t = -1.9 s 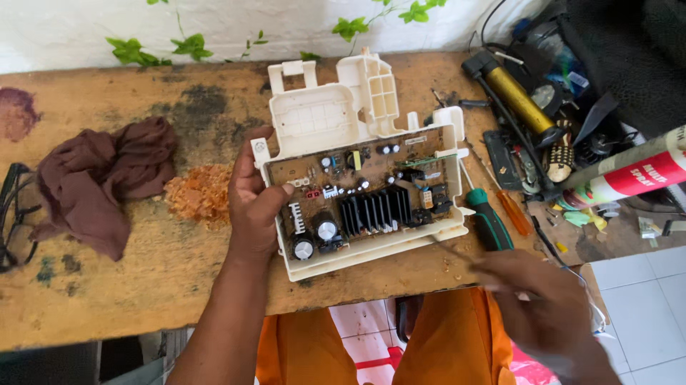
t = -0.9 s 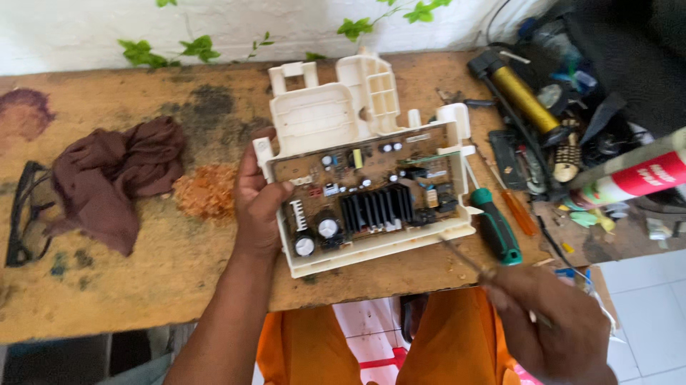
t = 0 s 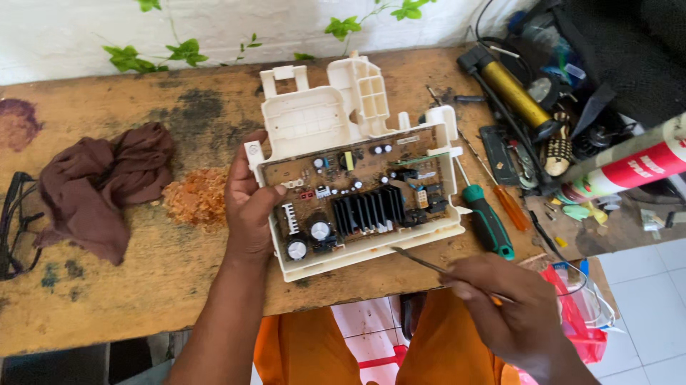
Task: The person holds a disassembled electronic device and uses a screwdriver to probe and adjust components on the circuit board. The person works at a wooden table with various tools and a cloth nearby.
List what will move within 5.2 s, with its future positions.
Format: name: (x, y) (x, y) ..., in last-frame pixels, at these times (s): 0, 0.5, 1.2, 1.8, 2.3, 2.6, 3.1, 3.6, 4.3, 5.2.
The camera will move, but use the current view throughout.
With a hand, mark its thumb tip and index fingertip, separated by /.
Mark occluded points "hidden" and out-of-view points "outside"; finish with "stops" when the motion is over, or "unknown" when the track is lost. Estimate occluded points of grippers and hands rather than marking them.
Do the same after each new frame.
thin metal scraping tool: (452, 276) (505, 243) (497, 224) (492, 230) (486, 245) (493, 245) (459, 230) (503, 215) (340, 283) (347, 277)
right hand: (457, 284)/(446, 277) (512, 248)/(499, 239) (478, 218)/(485, 221) (483, 227)/(476, 222) (478, 251)/(473, 242) (486, 250)/(479, 240) (446, 233)/(448, 229) (502, 203)/(472, 205) (358, 319)/(343, 300) (353, 295)/(340, 285)

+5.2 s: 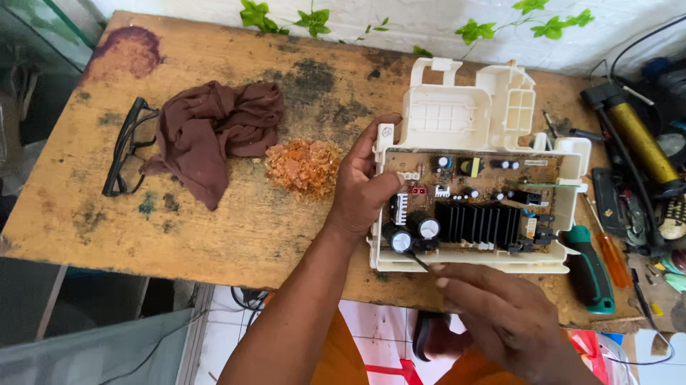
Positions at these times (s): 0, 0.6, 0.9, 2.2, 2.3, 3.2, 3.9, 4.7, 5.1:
thin metal scraping tool: (450, 283) (438, 289) (464, 276) (535, 288) (525, 287) (487, 283) (534, 306) (545, 246) (534, 289)
right hand: (453, 304)/(440, 290) (418, 344)/(428, 296) (469, 288)/(454, 271) (533, 291)/(515, 280) (525, 291)/(510, 278) (459, 334)/(487, 304) (519, 308)/(521, 298) (532, 241)/(510, 251) (521, 288)/(519, 278)

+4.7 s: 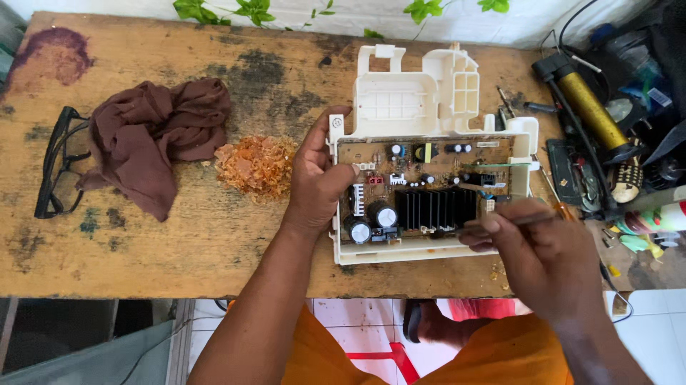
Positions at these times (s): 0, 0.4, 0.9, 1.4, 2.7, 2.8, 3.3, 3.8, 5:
thin metal scraping tool: (502, 224) (492, 268) (495, 226) (484, 281) (477, 269) (473, 268) (493, 242) (487, 241) (517, 266)
right hand: (489, 220)/(470, 232) (479, 269)/(477, 259) (477, 218)/(475, 229) (482, 295)/(471, 286) (468, 278)/(461, 269) (459, 279)/(455, 267) (484, 244)/(468, 250) (494, 238)/(478, 244) (507, 273)/(499, 268)

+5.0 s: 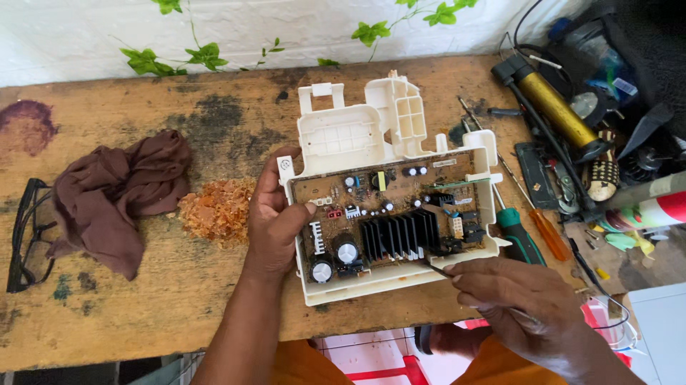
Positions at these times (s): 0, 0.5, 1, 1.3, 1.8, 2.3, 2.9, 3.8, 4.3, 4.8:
thin metal scraping tool: (481, 293) (473, 307) (467, 262) (453, 307) (452, 276) (446, 312) (443, 257) (447, 272) (448, 292) (473, 289)
right hand: (472, 301)/(464, 296) (485, 300)/(454, 294) (464, 259)/(451, 265) (453, 320)/(438, 305) (437, 283)/(429, 272) (414, 353)/(427, 312) (428, 260)/(427, 258) (435, 281)/(426, 268) (449, 288)/(433, 294) (465, 297)/(450, 290)

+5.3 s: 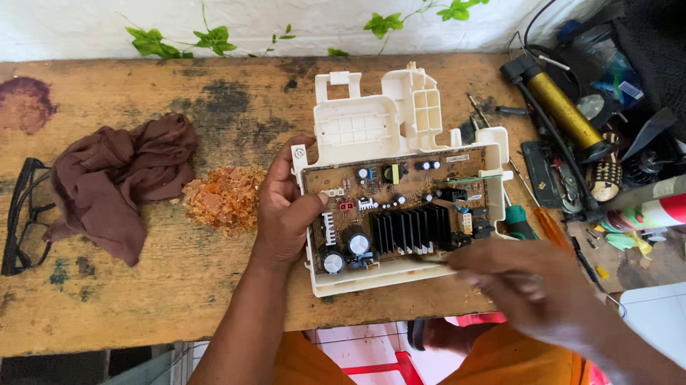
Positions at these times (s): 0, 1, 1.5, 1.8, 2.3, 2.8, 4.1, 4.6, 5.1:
thin metal scraping tool: (474, 274) (491, 268) (495, 268) (484, 249) (504, 252) (485, 265) (480, 261) (483, 250) (477, 231)
right hand: (463, 279)/(449, 269) (478, 277)/(466, 271) (480, 277)/(476, 271) (470, 256)/(461, 257) (495, 266)/(485, 261) (475, 280)/(476, 283) (464, 270)/(461, 266) (464, 257)/(456, 254) (460, 240)/(466, 265)

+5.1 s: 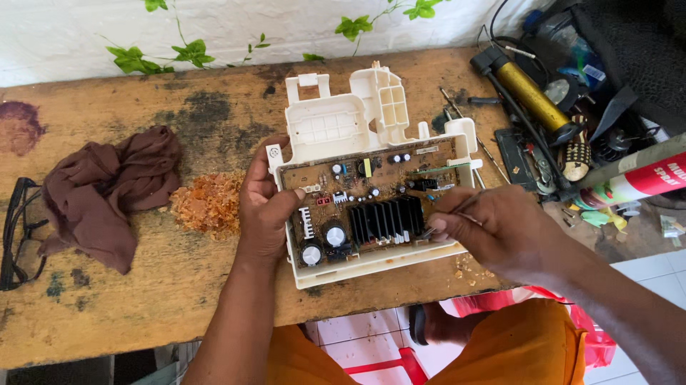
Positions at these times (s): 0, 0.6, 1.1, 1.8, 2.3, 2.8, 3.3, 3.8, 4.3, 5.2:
white plastic housing with circuit board: (374, 186) (375, 163) stops
thin metal scraping tool: (450, 214) (454, 203) (450, 203) (447, 206) (443, 191) (441, 200) (434, 227) (499, 220) (509, 212) (518, 196)
left hand: (301, 195)/(287, 143) (302, 172)/(289, 117) (301, 174)/(287, 117) (302, 172)/(291, 118) stops
right hand: (433, 224)/(443, 248) (440, 211)/(446, 215) (434, 211)/(438, 214) (430, 213)/(438, 213) (426, 205)/(436, 226) (427, 211)/(429, 213) (424, 237)/(417, 234) (487, 230)/(480, 229) (488, 215)/(491, 214) (505, 186)/(489, 210)

